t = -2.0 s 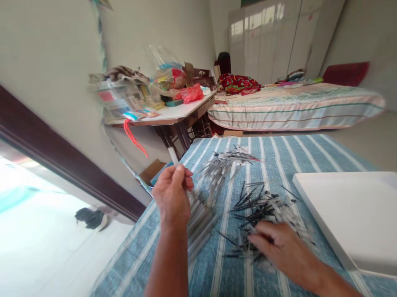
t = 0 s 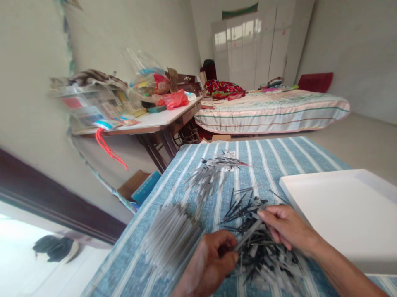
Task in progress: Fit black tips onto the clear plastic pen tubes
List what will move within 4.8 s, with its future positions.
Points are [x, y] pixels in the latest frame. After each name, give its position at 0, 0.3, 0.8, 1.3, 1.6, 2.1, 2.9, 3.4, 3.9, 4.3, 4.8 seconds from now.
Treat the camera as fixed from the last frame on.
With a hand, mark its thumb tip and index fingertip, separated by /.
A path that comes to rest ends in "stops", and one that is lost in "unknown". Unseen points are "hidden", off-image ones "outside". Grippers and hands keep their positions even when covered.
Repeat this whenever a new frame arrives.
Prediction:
clear plastic pen tube: [246, 236] [247, 233] [244, 235] [242, 233] [242, 233] [242, 232] [198, 215] [230, 226] [139, 210] hidden hidden
left hand: [234, 254]/[236, 257] [240, 245]/[237, 262] [234, 244]/[230, 264] [234, 240]/[233, 260] [234, 241]/[234, 260] [233, 240]/[234, 258] [205, 224]/[206, 223] [233, 221]/[237, 221] [163, 203]/[171, 207] [163, 226]/[163, 233] [166, 215]/[164, 224]
right hand: [258, 212]/[271, 230] [261, 212]/[271, 228] [261, 218]/[267, 232] [259, 222]/[257, 219] [259, 225]/[257, 219] [259, 219]/[258, 213] [260, 209]/[260, 215] [241, 253]/[251, 273] [238, 284]/outside [259, 221]/[266, 224] [262, 216]/[262, 215]

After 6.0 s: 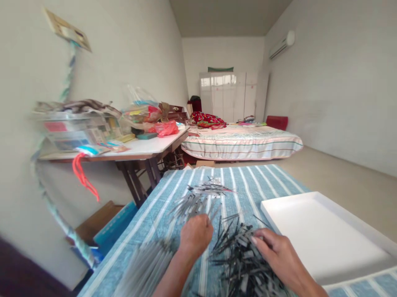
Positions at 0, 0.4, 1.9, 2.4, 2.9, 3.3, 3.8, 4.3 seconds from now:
clear plastic pen tube: hidden [229, 271] [221, 264] [218, 265] [219, 264] [219, 265] [218, 265] [225, 271]
left hand: [208, 224]/[208, 229] [217, 287]/outside unknown
right hand: [255, 239]/[257, 248] [241, 240]/[249, 255] [234, 255]/[236, 255] [233, 252]/[235, 254] [234, 252]/[236, 253] [235, 255]/[237, 253] [240, 252]/[242, 248] [234, 253]/[240, 264]

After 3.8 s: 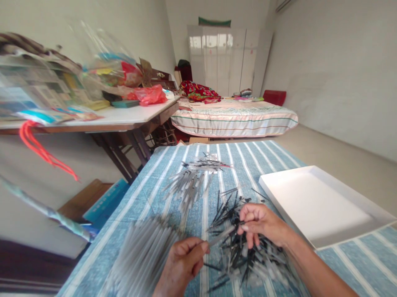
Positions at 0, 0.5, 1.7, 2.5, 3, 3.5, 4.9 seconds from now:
clear plastic pen tube: [218, 239] [226, 245] [205, 234] hidden hidden hidden hidden
left hand: [209, 241]/[210, 258] [221, 255]/[218, 275] [209, 228]/[207, 229] [179, 270]/[177, 278] [193, 205]/[192, 207] [207, 197]/[205, 196] [210, 248]/[207, 265]
right hand: [241, 227]/[242, 221] [235, 228]/[240, 236] [212, 258]/[219, 285] [245, 211]/[250, 210] [242, 209]/[244, 213] [244, 205]/[245, 212] [238, 221]/[241, 228]

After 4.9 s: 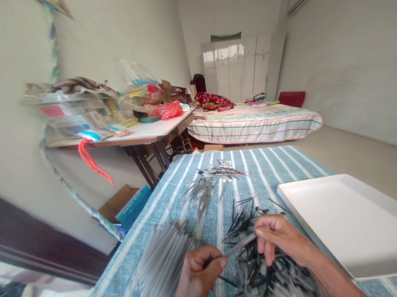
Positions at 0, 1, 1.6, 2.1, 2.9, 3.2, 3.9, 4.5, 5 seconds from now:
clear plastic pen tube: [236, 248] [235, 244] [236, 247] [236, 241] [246, 259] [216, 252] [221, 234] hidden hidden
left hand: [225, 256]/[222, 274] [224, 253]/[220, 270] [225, 253]/[221, 273] [225, 251]/[220, 271] [243, 272]/[240, 290] [217, 267]/[215, 280] [229, 235]/[228, 237] [190, 278]/[189, 285] [212, 218]/[211, 225]
right hand: [254, 232]/[257, 239] [255, 238]/[254, 235] [255, 238]/[254, 235] [259, 227]/[259, 223] [253, 234]/[266, 249] [273, 207]/[282, 220] [232, 259]/[235, 290] [268, 221]/[272, 223] [267, 216]/[268, 219]

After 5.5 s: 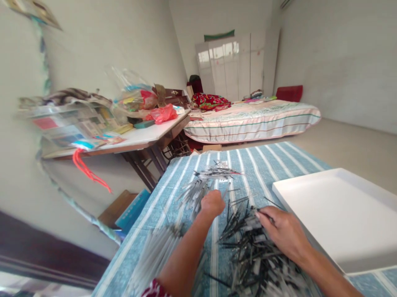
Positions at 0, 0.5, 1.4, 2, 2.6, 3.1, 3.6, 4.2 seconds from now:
clear plastic pen tube: hidden [243, 262] [240, 270] [239, 266] [240, 265] [242, 264] [237, 261] [208, 271]
right hand: [259, 214]/[260, 222] [248, 229]/[262, 249] [248, 246]/[257, 256] [250, 242]/[256, 251] [250, 244]/[255, 248] [250, 247]/[253, 248] [249, 227]/[248, 230] [260, 215]/[269, 231]

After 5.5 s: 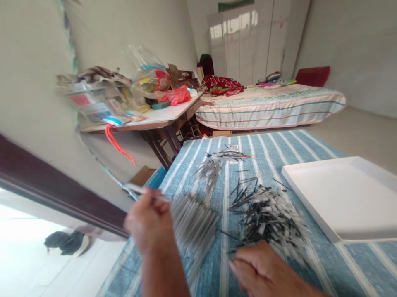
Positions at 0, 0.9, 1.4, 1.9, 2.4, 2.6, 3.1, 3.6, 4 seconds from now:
right hand: [230, 246]/[248, 272] [270, 192]/[268, 192] [270, 193]/[266, 196] [270, 191]/[267, 196] [261, 196]/[271, 211] [259, 203]/[268, 216] [258, 209]/[259, 213] [257, 207]/[264, 219] [258, 209]/[260, 216]

